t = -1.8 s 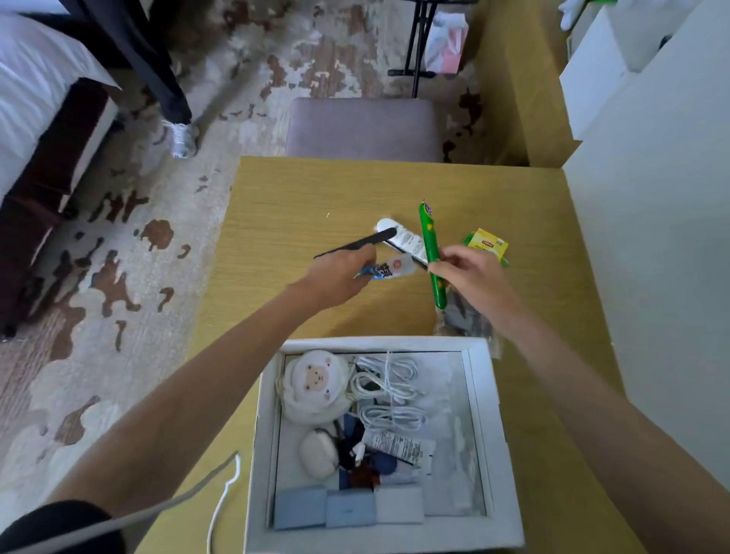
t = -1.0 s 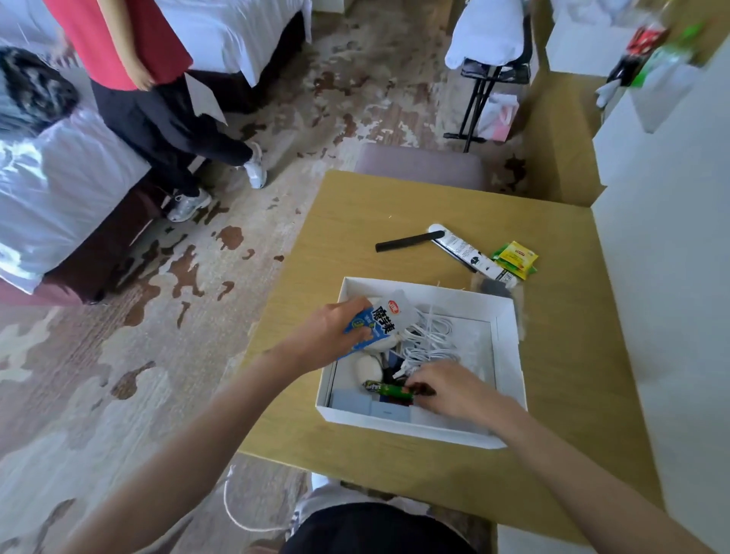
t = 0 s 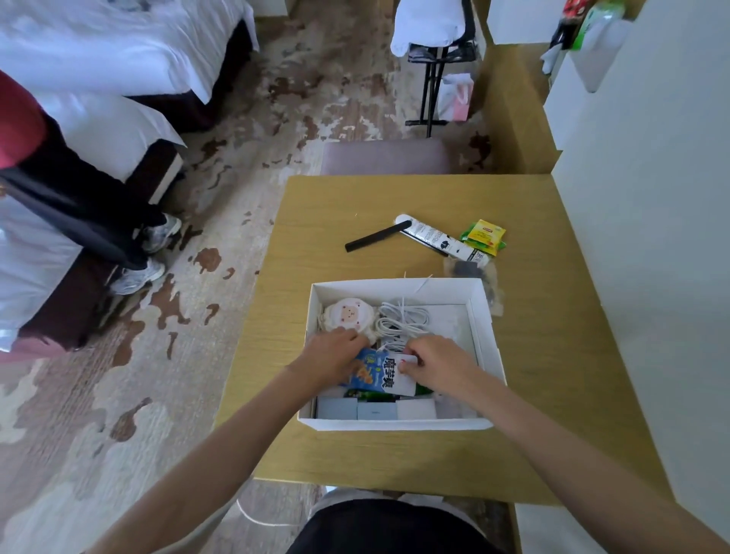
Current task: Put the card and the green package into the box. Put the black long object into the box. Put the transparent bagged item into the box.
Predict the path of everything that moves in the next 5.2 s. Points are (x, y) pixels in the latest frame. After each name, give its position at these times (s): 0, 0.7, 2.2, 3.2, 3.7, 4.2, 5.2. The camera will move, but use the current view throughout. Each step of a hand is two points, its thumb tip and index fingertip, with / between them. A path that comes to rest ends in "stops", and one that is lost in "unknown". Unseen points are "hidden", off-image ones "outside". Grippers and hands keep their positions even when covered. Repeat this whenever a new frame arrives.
flat black strip: (379, 235) (385, 232) (393, 367) (379, 396) stops
thin black pen: (424, 243) (430, 244) (408, 355) (364, 350) (375, 352) stops
black adapter in clear bag: (471, 275) (471, 275) (471, 275) (471, 275) (471, 275) (471, 279) (507, 263)
left hand: (362, 360)/(366, 340) (376, 235)/(381, 234) (381, 365)/(375, 360) (321, 346)/(326, 341) (365, 289)/(374, 285) (436, 250)/(439, 251) (452, 264)/(455, 251)
right hand: (400, 365)/(411, 365) (443, 238)/(440, 239) (409, 361)/(411, 364) (385, 353)/(371, 341) (453, 288)/(450, 284) (484, 278)/(499, 282) (550, 250)/(548, 250)

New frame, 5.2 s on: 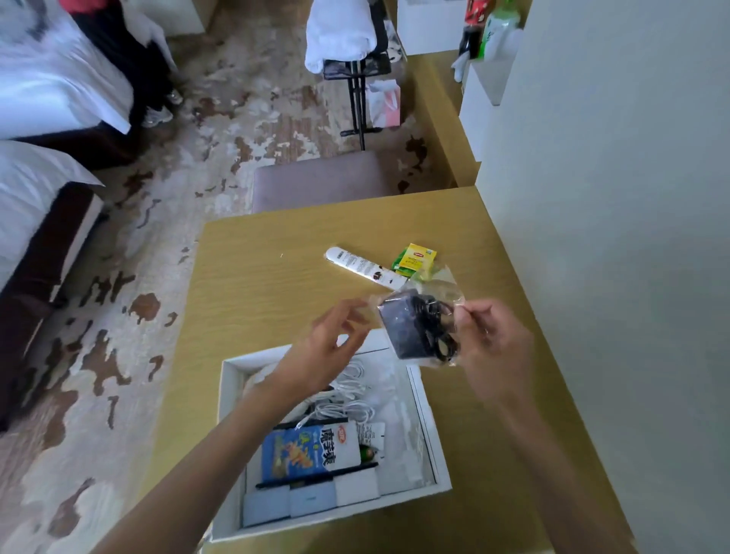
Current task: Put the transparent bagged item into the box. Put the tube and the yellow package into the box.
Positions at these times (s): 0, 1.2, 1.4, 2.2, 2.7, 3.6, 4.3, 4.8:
black adapter in clear bag: (417, 326) (376, 369) (373, 370) (384, 375) stops
long white tube-like package: (366, 268) (366, 268) (366, 268) (373, 272) (350, 299) (332, 411) (347, 470) (356, 474)
yellow tea sachet: (417, 259) (417, 259) (417, 259) (416, 256) (421, 262) (415, 344) (399, 441) (403, 444)
left hand: (365, 328)/(369, 309) (340, 398)/(350, 371) (343, 376)/(350, 356) (367, 283)/(376, 256) (351, 297)/(349, 286) (316, 424)/(319, 406) (323, 479)/(345, 459) (336, 394)/(350, 385)
right hand: (458, 308)/(454, 313) (374, 396)/(369, 369) (373, 384)/(364, 366) (415, 267)/(416, 262) (408, 265)/(428, 249) (417, 338)/(412, 324) (399, 443)/(372, 420) (442, 377)/(412, 353)

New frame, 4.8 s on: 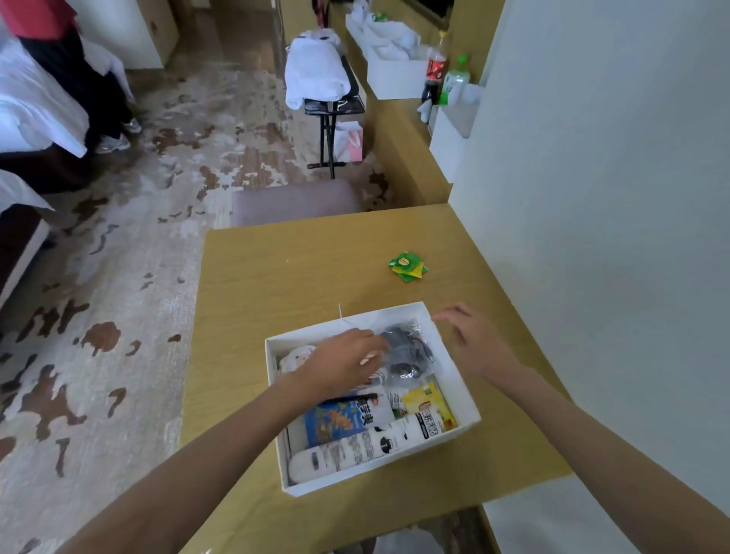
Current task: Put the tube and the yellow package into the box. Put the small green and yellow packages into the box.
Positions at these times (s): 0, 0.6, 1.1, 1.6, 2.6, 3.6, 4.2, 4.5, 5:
green tea sachet: (405, 264) (403, 263) (404, 267) (418, 273) (416, 377) (429, 407) stops
small red and white pack: (385, 344) (385, 344) (385, 344) (385, 338) (355, 314) (373, 403) (410, 388) stops
yellow tea sachet: (413, 272) (413, 272) (413, 272) (413, 272) (413, 272) (413, 272) (413, 272) (413, 272) (427, 266)
left hand: (382, 351)/(389, 346) (369, 282)/(370, 279) (358, 335)/(357, 335) (380, 327)/(376, 328) (353, 335)/(339, 325) (374, 405)/(372, 399) (385, 274)/(388, 275) (386, 267)/(387, 269) (407, 269)/(398, 263)
right hand: (460, 336)/(434, 319) (409, 255)/(415, 255) (406, 263)/(410, 247) (418, 266)/(418, 259) (420, 371)/(403, 360) (424, 359)/(408, 350) (445, 282)/(436, 277) (424, 271)/(422, 267) (426, 264)/(428, 263)

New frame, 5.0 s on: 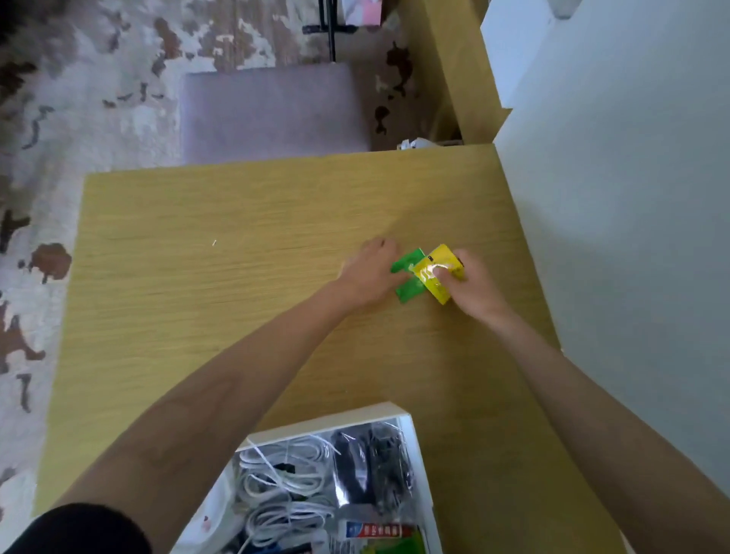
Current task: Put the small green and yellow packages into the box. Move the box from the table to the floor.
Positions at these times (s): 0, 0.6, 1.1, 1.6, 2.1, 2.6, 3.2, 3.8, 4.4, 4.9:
white cardboard box: (308, 508) (308, 508) (308, 508) (308, 508) (308, 508) (308, 508) (308, 508) (308, 523) (272, 505) outside
yellow tea sachet: (439, 273) (544, 360) outside outside outside outside outside outside stops
green tea sachet: (409, 275) (486, 295) outside hidden hidden hidden hidden hidden hidden hidden
left hand: (406, 276)/(394, 259) (478, 289)/(488, 287) outside/(597, 547) outside outside outside outside outside/(73, 527) outside outside
right hand: (437, 270)/(442, 266) (546, 347)/(563, 328) outside/(641, 530) outside outside outside/(381, 537) outside/(405, 544) (404, 512)/(439, 456) (383, 522)/(387, 528) outside

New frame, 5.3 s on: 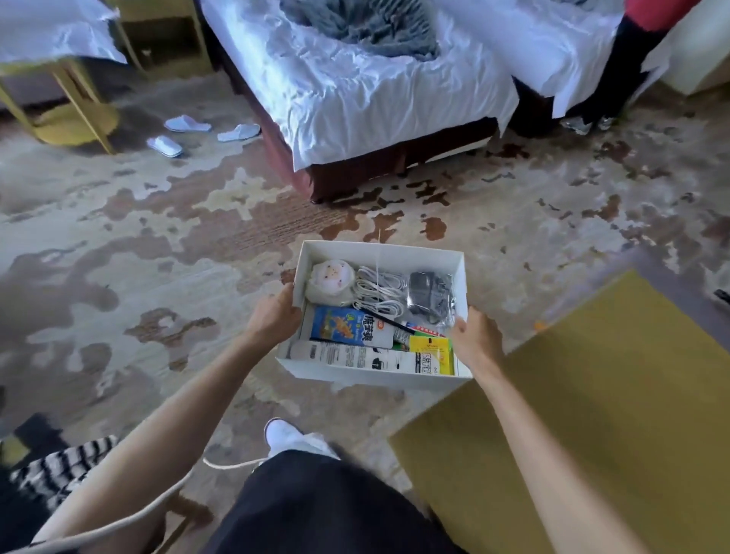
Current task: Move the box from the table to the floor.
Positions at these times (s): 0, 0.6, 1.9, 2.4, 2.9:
white cardboard box: (379, 315) (191, 217) outside outside outside
left hand: (291, 307)/(295, 298) (101, 249)/(99, 240) outside outside outside
right hand: (457, 328)/(459, 331) (255, 193)/(257, 194) outside outside outside

